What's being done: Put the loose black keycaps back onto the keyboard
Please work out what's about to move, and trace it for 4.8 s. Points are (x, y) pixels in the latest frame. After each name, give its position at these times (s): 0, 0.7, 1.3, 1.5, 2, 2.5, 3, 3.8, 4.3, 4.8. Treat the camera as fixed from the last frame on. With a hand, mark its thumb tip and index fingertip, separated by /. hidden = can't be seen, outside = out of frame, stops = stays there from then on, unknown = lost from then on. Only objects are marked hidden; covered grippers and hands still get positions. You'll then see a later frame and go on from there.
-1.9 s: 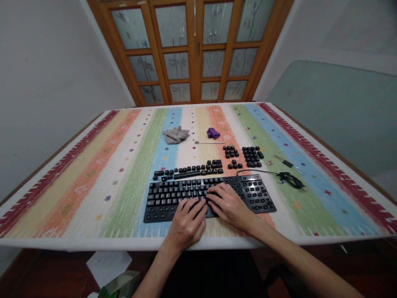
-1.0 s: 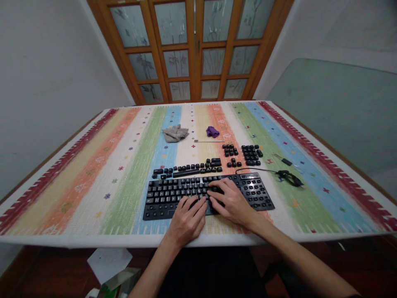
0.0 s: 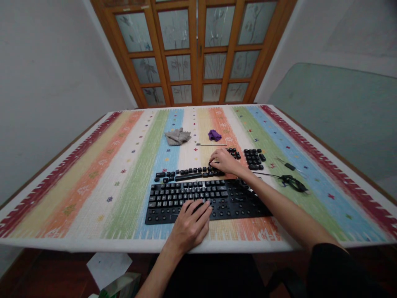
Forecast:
small black keycap: (210, 164) (215, 170) (214, 199) stops
black Enter keycap: (218, 164) (218, 164) (218, 164) (218, 164) (218, 164) (218, 164) (218, 164) (218, 164) (222, 177) (224, 198)
left hand: (207, 219)/(214, 210) (207, 219)/(214, 210) (207, 219)/(214, 210) (209, 219)/(216, 211) (210, 220)/(217, 210) (211, 221)/(218, 210) (209, 220)/(215, 213) (209, 220)/(214, 213) (210, 222)/(217, 215) (218, 219)/(224, 210)
right hand: (212, 163)/(210, 165) (218, 173)/(216, 173) (218, 203)/(213, 203) (218, 204)/(213, 203) (217, 205)/(211, 204) (216, 207)/(211, 206) (224, 166)/(222, 165) (218, 164)/(220, 166) (225, 179)/(226, 177) (226, 202)/(224, 201)

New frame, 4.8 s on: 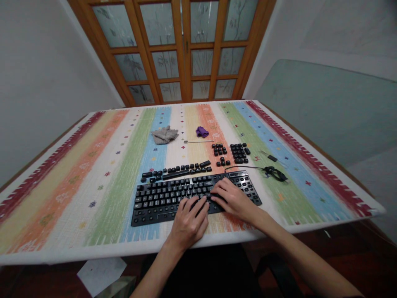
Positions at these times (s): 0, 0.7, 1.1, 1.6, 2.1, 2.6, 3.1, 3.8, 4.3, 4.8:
long black Shift keycap: (205, 164) (205, 164) (205, 164) (205, 164) (205, 164) (205, 163) (208, 196) (209, 201) stops
left hand: (205, 214)/(211, 205) (206, 214)/(210, 205) (207, 211)/(212, 202) (207, 212)/(213, 202) (196, 215)/(201, 206) (184, 217)/(191, 209) (194, 221)/(201, 213) (203, 208)/(206, 202) (204, 207)/(206, 203) (204, 206)/(205, 211)
right hand: (212, 197)/(211, 196) (215, 195)/(211, 197) (216, 196)/(209, 198) (213, 198)/(209, 200) (211, 164)/(209, 165) (210, 161)/(205, 162) (217, 197)/(209, 194) (219, 203)/(208, 199) stops

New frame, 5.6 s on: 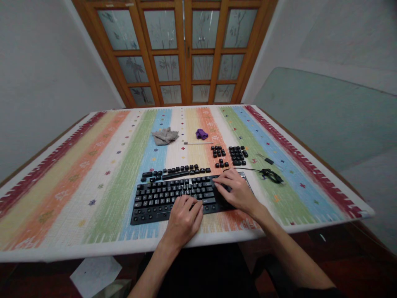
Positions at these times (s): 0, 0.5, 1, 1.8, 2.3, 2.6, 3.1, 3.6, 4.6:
wide black Shift keycap: (147, 175) (147, 175) (146, 174) (135, 202) (137, 211) stops
left hand: (202, 207)/(204, 205) (143, 176)/(146, 174) (149, 174)/(149, 175) (129, 204)/(132, 201) (131, 214)/(138, 211) (132, 215)/(142, 209) (129, 219)/(145, 211) (142, 216)/(144, 211) (126, 203)/(127, 199)
right hand: (216, 183)/(211, 184) (211, 174)/(209, 176) (214, 174)/(211, 176) (212, 177)/(211, 178) stops

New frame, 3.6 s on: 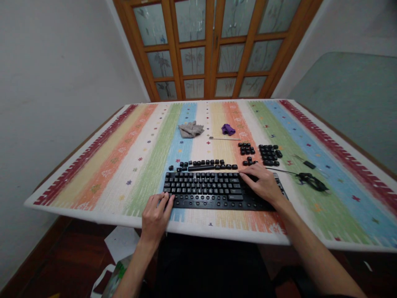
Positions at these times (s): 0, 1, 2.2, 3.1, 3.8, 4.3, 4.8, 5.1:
black Ctrl keycap: (171, 168) (171, 168) (162, 168) (163, 204) (164, 203) (164, 204) (167, 203) hidden
left hand: (170, 200)/(172, 196) (159, 186)/(159, 183) (162, 169)/(161, 168) (166, 203)/(163, 202) (166, 203)/(164, 205) (167, 205)/(166, 205) (164, 193)/(164, 193) (173, 190)/(175, 178)
right hand: (241, 173)/(239, 175) (242, 173)/(240, 175) (243, 173)/(241, 176) (243, 173)/(241, 174) (243, 174)/(241, 175) (243, 174)/(241, 175) (239, 169)/(237, 169) (236, 167)/(234, 167)

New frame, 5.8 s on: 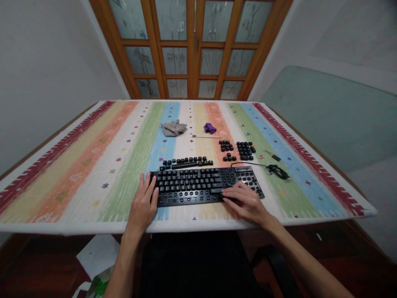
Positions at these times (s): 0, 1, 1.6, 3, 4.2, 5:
black spacebar keycap: (184, 166) (184, 166) (184, 166) (184, 166) (185, 165) (181, 188)
left hand: (158, 191)/(157, 176) (158, 191)/(159, 177) (158, 191)/(158, 177) (158, 191)/(159, 178) (175, 166)/(175, 166) (168, 191)/(171, 191)
right hand: (226, 198)/(221, 197) (226, 200)/(219, 199) (230, 199)/(219, 198) (223, 201)/(219, 199) (193, 164)/(192, 163) (191, 188)/(190, 191)

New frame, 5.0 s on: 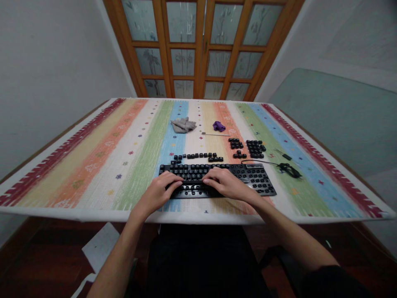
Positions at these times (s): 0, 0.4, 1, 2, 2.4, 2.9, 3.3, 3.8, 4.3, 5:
black spacebar keycap: (193, 182) (192, 189) (193, 194) stops
left hand: (181, 183)/(184, 184) (178, 189)/(185, 188) (179, 194)/(186, 192) (179, 199)/(186, 196) (180, 197)/(185, 195) (178, 196)/(183, 196) (179, 196)/(182, 197) (181, 195)/(184, 191) stops
right hand: (203, 182)/(202, 185) (204, 190)/(200, 190) (205, 195)/(201, 193) (206, 200)/(202, 195) (209, 198)/(201, 194) (209, 201)/(202, 195) (210, 203)/(202, 195) (209, 199)/(201, 194) stops

